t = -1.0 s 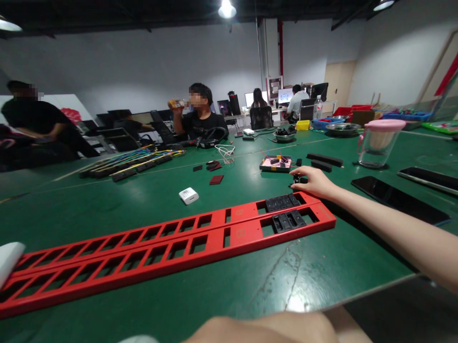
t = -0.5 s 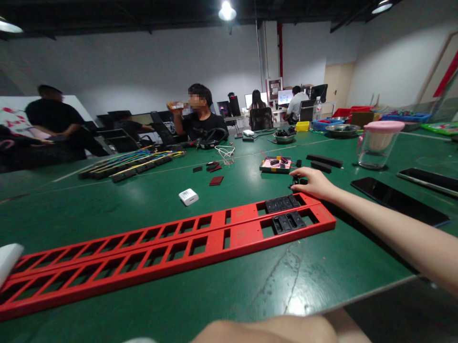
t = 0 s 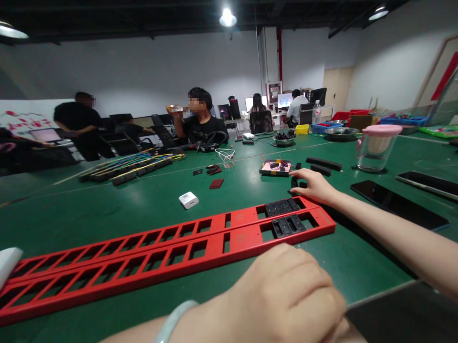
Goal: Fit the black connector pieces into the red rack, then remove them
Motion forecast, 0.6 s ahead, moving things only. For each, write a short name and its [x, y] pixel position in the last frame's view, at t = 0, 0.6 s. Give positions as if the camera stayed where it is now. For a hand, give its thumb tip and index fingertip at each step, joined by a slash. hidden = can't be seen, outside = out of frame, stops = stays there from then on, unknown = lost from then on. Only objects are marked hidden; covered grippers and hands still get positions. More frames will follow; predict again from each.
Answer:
black connector piece: [294, 183] [294, 199]
right hand: [293, 190]/[290, 176] [297, 208]/[288, 188]

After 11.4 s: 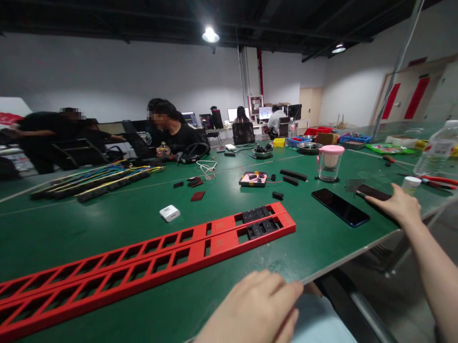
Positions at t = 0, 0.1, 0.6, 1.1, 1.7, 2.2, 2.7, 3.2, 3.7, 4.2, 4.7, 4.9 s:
black connector piece: [278, 195] [278, 195] [278, 195] [278, 195] [278, 195] [278, 195] [279, 195] [280, 199] [276, 222] stops
smartphone with light-edged case: [375, 195] [377, 194] [331, 211] [346, 199] [341, 201] [343, 202] stops
left hand: [291, 303]/[304, 289] [283, 269]/[295, 258] [236, 203]/[241, 196] [237, 207]/[240, 202] [249, 212]/[250, 205] [256, 216]/[258, 205] [265, 227]/[269, 209] [266, 228]/[270, 212] unknown
right hand: [369, 196]/[395, 185] [371, 195]/[399, 186] [328, 218]/[351, 205] [342, 206]/[364, 201] [337, 206]/[362, 194] [317, 192]/[310, 181] [284, 202]/[277, 199] [284, 206]/[276, 195] [282, 231]/[272, 217] [283, 230]/[274, 217] [283, 227]/[277, 221] [283, 227]/[278, 225]

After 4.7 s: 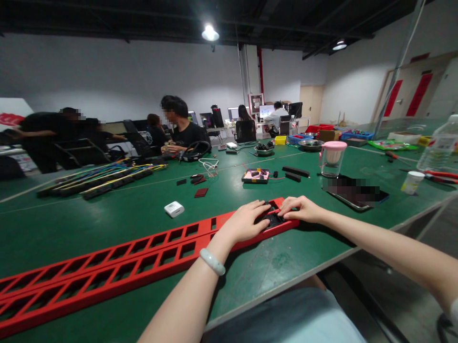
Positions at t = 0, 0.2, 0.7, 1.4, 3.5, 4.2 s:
left hand: [269, 222]/[272, 207] [269, 222]/[272, 206] [270, 223]/[275, 209] [272, 224]/[279, 214] [282, 227]/[287, 219] [281, 226]/[287, 221]
right hand: [286, 220]/[279, 214] [286, 220]/[281, 218] [289, 215]/[284, 214] [291, 225]/[285, 224] [367, 189]/[358, 189] [358, 193]/[350, 192]

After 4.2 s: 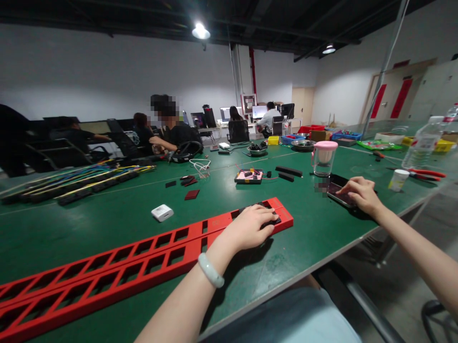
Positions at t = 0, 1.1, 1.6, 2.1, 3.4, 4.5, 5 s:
left hand: [275, 228]/[281, 222] [273, 232]/[280, 224] [272, 235]/[281, 225] [268, 237]/[280, 220] [266, 236]/[280, 219] [275, 226]/[277, 223] [276, 226]/[275, 225]
right hand: [349, 193]/[341, 192] [352, 189]/[345, 186] [364, 188]/[356, 192] [365, 185]/[358, 192] [375, 186]/[367, 189] [361, 193]/[352, 196] [365, 194]/[355, 197]

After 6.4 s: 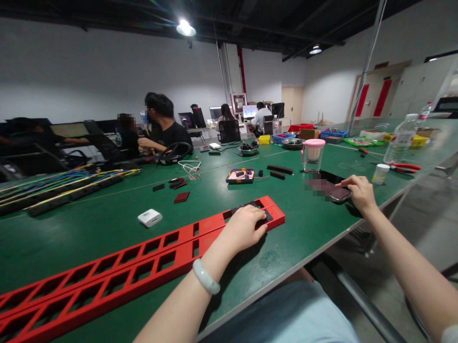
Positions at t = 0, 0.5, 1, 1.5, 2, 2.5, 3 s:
right hand: [349, 186]/[340, 185] [311, 207]/[307, 203] [291, 239]/[278, 230] [289, 238]/[279, 230] [289, 238]/[279, 232] [289, 237]/[280, 231] [305, 222]/[297, 218]

